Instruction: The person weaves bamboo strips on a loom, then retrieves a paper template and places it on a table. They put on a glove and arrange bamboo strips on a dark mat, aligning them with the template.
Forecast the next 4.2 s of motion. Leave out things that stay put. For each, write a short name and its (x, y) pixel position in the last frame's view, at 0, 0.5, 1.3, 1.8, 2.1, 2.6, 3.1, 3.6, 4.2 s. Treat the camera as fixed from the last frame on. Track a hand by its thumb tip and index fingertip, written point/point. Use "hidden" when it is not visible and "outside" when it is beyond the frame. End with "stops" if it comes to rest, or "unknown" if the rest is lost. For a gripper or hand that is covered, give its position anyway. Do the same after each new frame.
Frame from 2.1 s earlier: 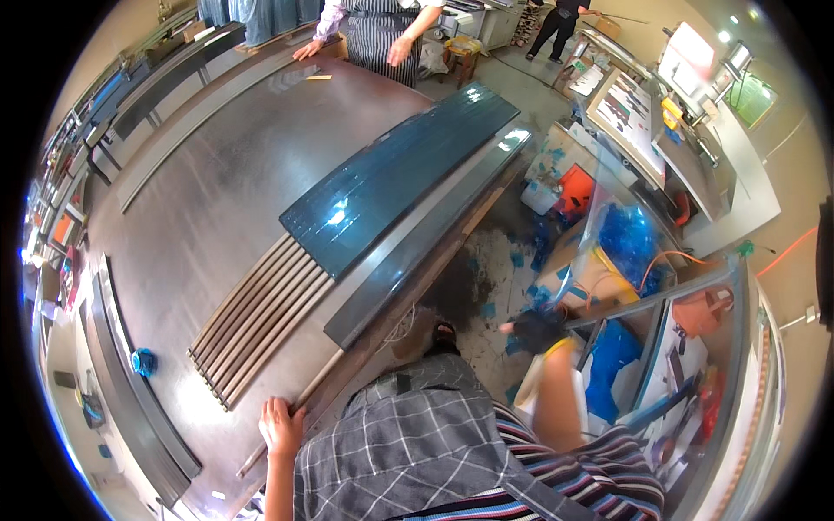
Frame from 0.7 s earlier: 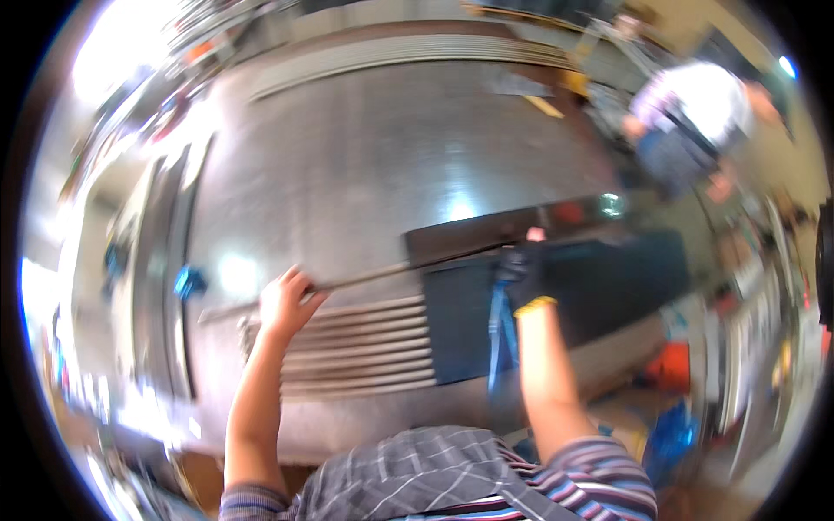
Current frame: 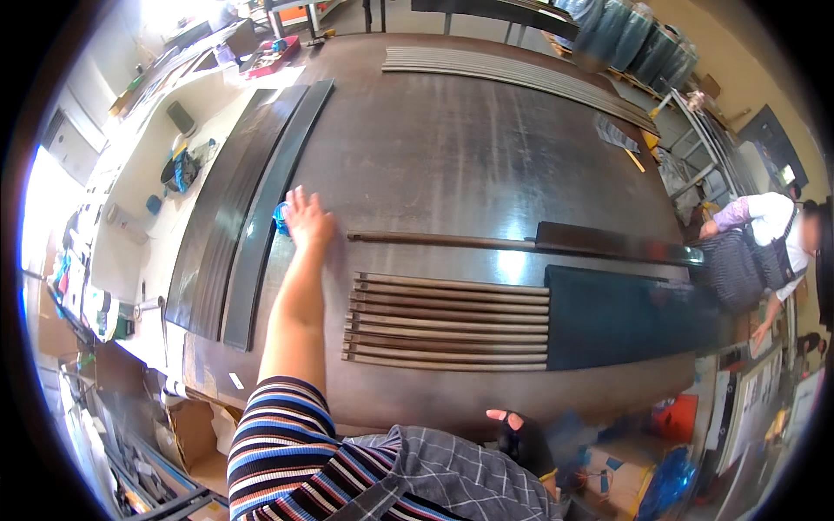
long dark panel on a rod: (580, 362) (580, 362) (580, 362) (516, 480) outside outside (510, 477) (582, 323) (582, 323)
black glove with yellow cuff: hidden hidden hidden outside outside outside outside outside (560, 418)
left hand: (326, 214)/(315, 196) (410, 296)/(433, 302) (383, 323)/(396, 331) (578, 405)/(568, 411) outside outside outside (513, 506)/(520, 503) (527, 452)/(525, 452)
right hand: (514, 417)/(494, 415) (406, 331)/(391, 321) (508, 382)/(487, 363) (521, 486)/(524, 469) outside outside outside outside/(551, 518) (535, 429)/(531, 420)

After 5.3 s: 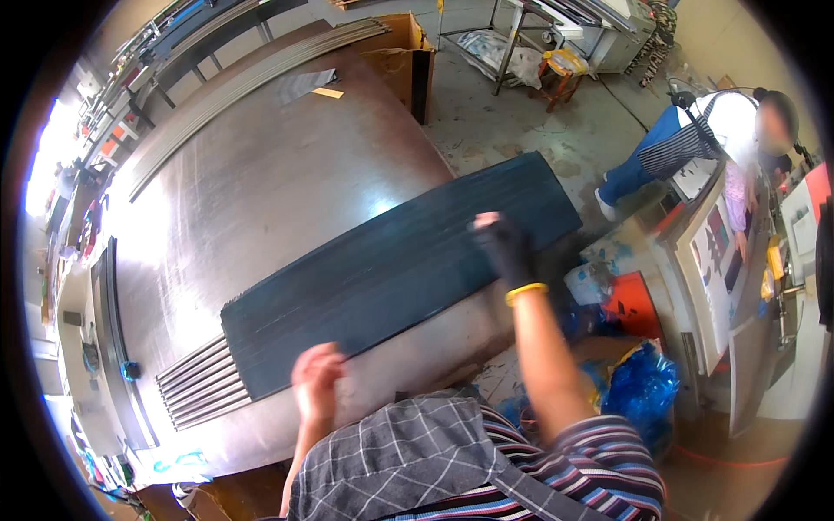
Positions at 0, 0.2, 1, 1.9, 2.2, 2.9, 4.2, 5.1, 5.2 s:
long dark panel on a rod: (365, 339) (371, 344) hidden (309, 398) (330, 381) (404, 354) (340, 387) (302, 397) (300, 398)
left hand: (328, 360)/(329, 349) (235, 395)/(235, 391) (245, 422)/(240, 426) (244, 444)/(233, 439) (240, 438)/(232, 434) (228, 453)/(219, 448) (218, 471)/(204, 464) (235, 443)/(225, 439) (236, 442)/(226, 440)
right hand: (483, 221)/(480, 224) (588, 213)/(590, 206) (594, 217)/(576, 224) (283, 431)/(291, 389) (247, 445)/(245, 411) (571, 235)/(582, 234) (424, 323)/(461, 292) (323, 401)/(325, 369) (280, 423)/(286, 384)

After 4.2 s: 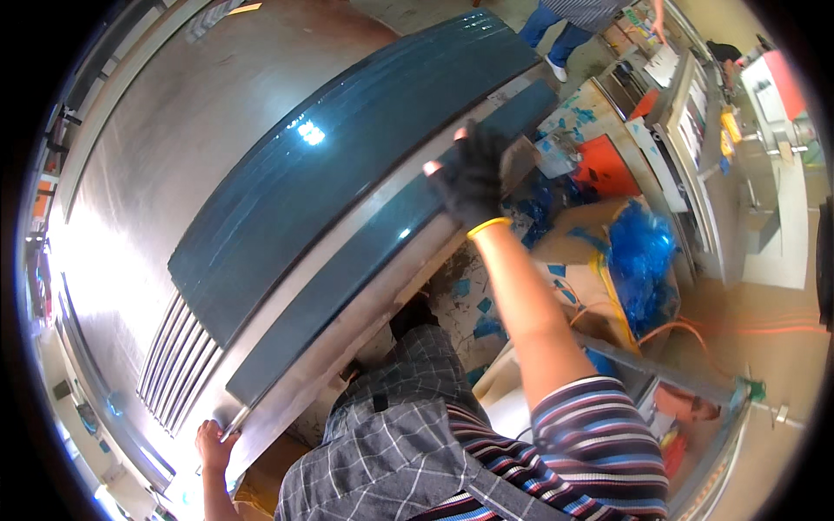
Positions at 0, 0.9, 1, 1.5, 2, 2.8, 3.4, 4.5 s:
long dark panel on a rod: (345, 280) (290, 315) (286, 320) (284, 319) (277, 323) (292, 308) (295, 304) (354, 252)
strip of blue protective film: hidden hidden hidden hidden hidden (312, 284) (317, 279) (587, 285)
left hand: (237, 438)/(221, 435) (245, 394)/(233, 392) (246, 391)/(234, 393) (250, 387)/(238, 392) (256, 385)/(244, 390) (251, 378)/(238, 383) stops
right hand: (432, 163)/(465, 125) (335, 285)/(332, 236) (290, 336)/(288, 278) (286, 256)/(303, 220) (229, 377)/(213, 336) (274, 336)/(277, 328) (275, 336)/(281, 326) (508, 418)/(510, 417)

